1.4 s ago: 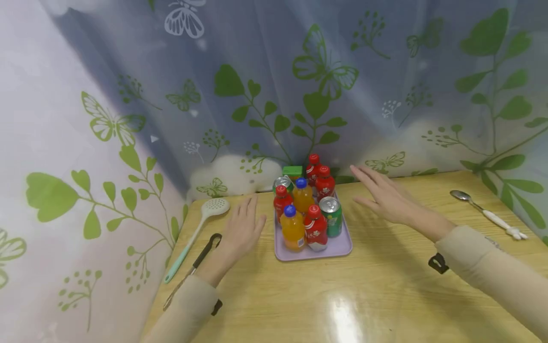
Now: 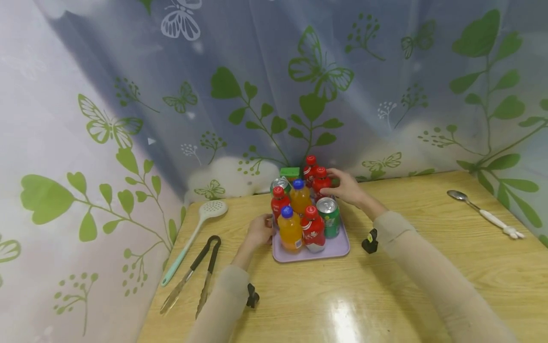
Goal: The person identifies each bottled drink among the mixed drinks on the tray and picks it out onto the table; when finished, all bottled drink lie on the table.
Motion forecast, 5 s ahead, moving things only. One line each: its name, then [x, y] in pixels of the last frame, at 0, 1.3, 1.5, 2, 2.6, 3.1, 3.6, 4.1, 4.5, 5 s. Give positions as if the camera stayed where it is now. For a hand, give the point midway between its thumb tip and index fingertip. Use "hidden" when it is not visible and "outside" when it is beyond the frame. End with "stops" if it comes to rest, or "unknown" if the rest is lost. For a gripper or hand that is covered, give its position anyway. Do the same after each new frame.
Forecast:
red bottle with red cap: [322, 185] [330, 175] [334, 172] [351, 170] [357, 173] stops
right hand: [320, 181] [330, 167] [335, 165] [352, 160] [357, 164] [356, 168] [357, 168] [361, 158] [325, 191] [311, 219]

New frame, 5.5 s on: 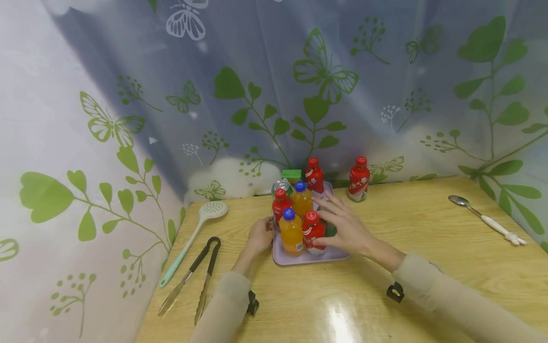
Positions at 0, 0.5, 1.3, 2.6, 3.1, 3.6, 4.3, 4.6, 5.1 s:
red bottle with red cap: [313, 233] [314, 227] [315, 215] [358, 194] [375, 182] [382, 180] stops
right hand: [312, 225] [311, 219] [316, 202] [359, 182] [376, 172] [382, 170] stops

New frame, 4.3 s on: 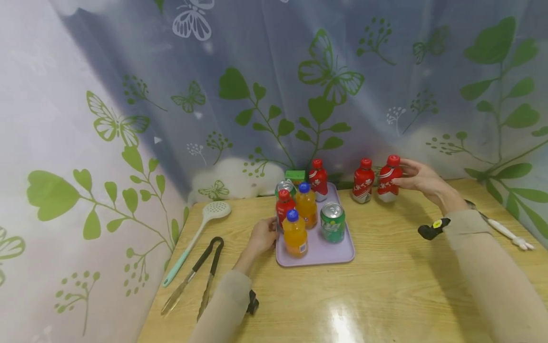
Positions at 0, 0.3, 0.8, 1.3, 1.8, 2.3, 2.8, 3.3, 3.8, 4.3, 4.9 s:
right hand: [388, 170] [386, 170] [388, 171] [389, 167] [370, 158] [318, 196] [295, 217] [293, 224] [292, 221] [293, 214] [298, 212]

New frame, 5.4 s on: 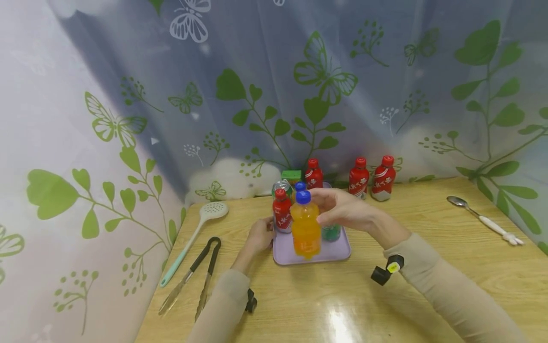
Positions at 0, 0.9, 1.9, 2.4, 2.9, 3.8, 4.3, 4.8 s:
orange soda bottle with blue cap: [306, 225] [363, 192] [405, 180] [410, 174] [406, 176] stops
right hand: [305, 207] [362, 179] [404, 169] [407, 164] [403, 165] [406, 153] [325, 179] [301, 190]

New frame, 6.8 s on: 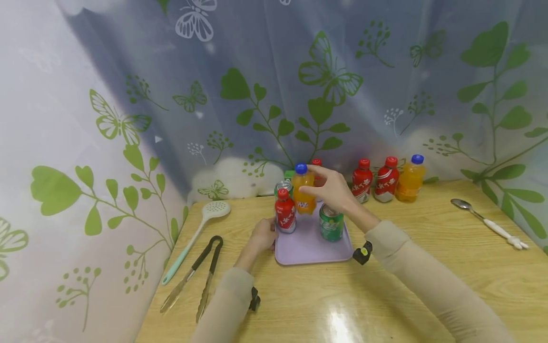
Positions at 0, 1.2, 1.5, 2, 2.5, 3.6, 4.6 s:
orange soda bottle with blue cap: [304, 191] [318, 186] [328, 183] [357, 174] [370, 181] [365, 200] [365, 199]
right hand: [301, 177] [319, 169] [329, 165] [359, 157] [372, 167] [365, 185] [288, 197]

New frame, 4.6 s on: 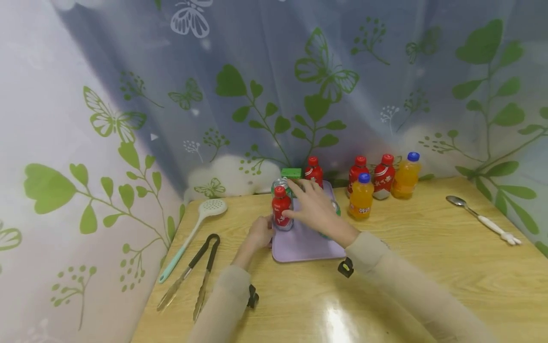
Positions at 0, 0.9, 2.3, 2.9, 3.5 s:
red bottle with red cap: [282, 209] [281, 208] [285, 192] [292, 197] [327, 192]
right hand: [285, 194] [280, 202] [287, 181] [293, 185] [327, 178]

